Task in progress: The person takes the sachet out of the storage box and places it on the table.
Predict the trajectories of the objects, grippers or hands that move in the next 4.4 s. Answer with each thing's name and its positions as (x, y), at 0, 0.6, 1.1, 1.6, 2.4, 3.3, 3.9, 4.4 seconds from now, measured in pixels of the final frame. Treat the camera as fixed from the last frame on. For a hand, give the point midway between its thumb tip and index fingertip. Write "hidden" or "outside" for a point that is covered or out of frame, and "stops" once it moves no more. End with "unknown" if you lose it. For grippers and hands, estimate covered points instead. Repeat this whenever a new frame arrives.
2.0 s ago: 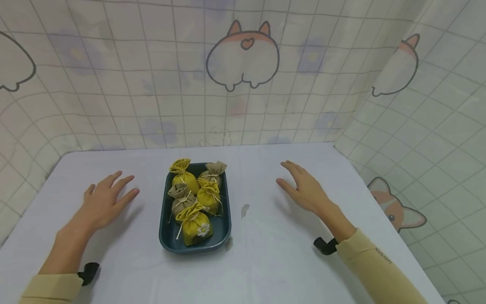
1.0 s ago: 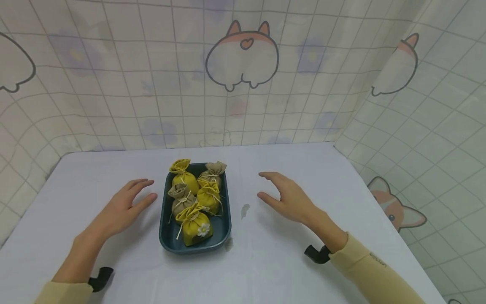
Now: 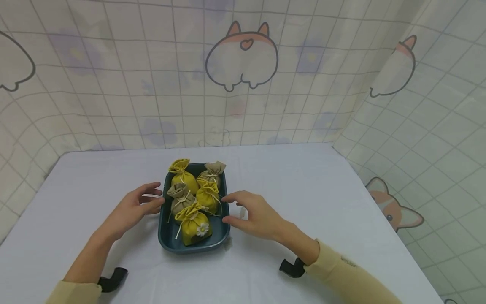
yellow drawstring sachet: (194, 226) (194, 226) (194, 226) (192, 229) (192, 230) (199, 216) (221, 201) (246, 188)
right hand: (223, 209) (204, 212) (194, 212) (191, 215) (192, 217) (203, 203) (227, 187) (250, 177)

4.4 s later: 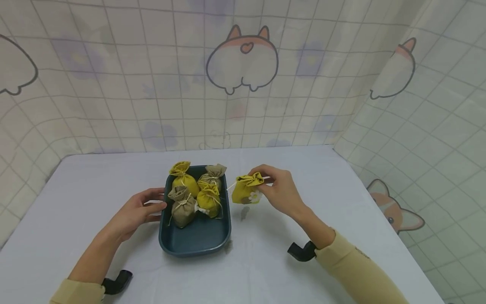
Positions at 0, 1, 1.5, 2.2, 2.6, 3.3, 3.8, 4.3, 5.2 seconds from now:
yellow drawstring sachet: (247, 190) (266, 175) stops
right hand: (250, 179) (269, 166) (269, 167) (269, 167) (268, 163) (262, 161) (247, 169) (230, 178) (210, 190)

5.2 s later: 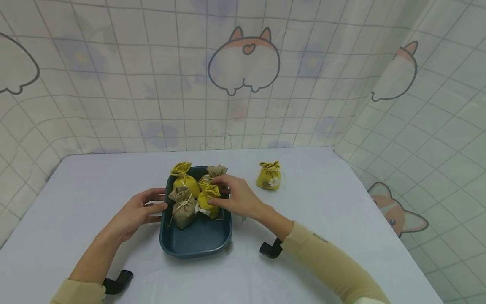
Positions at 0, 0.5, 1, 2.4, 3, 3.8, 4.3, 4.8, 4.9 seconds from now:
yellow drawstring sachet: (209, 200) (209, 201) (210, 201) (220, 186) (236, 182) (257, 182) (260, 186) stops
right hand: (210, 191) (209, 191) (210, 190) (224, 173) (239, 170) (259, 170) (262, 174) stops

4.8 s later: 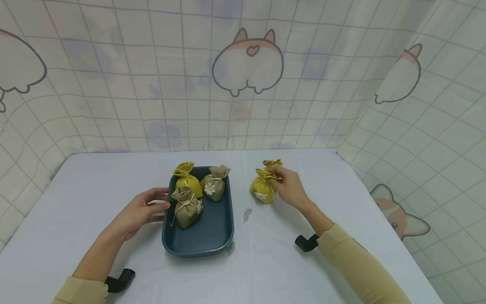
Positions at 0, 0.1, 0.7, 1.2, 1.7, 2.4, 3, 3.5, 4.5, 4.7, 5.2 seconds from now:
right hand: (264, 175) (264, 175) (263, 173) (260, 168) (249, 167) (229, 167) (223, 169) (220, 172) (213, 176) (213, 175) (215, 169)

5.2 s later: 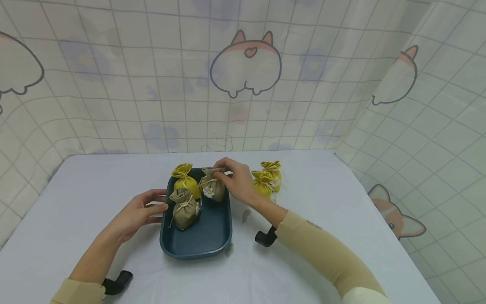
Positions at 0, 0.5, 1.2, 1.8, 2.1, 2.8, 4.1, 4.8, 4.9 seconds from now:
tan drawstring sachet: (213, 186) (217, 181) (239, 181) (260, 187) (273, 187) (287, 191) (284, 196) stops
right hand: (214, 170) (220, 165) (244, 165) (266, 170) (277, 172) (292, 176) (285, 178) (266, 169) (259, 170)

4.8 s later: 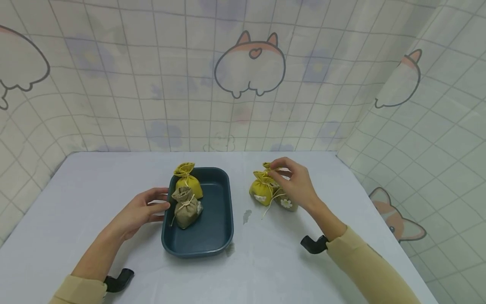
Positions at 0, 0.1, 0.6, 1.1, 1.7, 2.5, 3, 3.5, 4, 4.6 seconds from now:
tan drawstring sachet: (187, 209) (187, 209) (187, 209) (187, 209) (187, 209) (187, 210) (187, 211) (191, 205) (197, 197) (223, 184)
right hand: (268, 169) (261, 170) (236, 174) (214, 183) (194, 193) (188, 199) (189, 198) (194, 192) (201, 184) (227, 173)

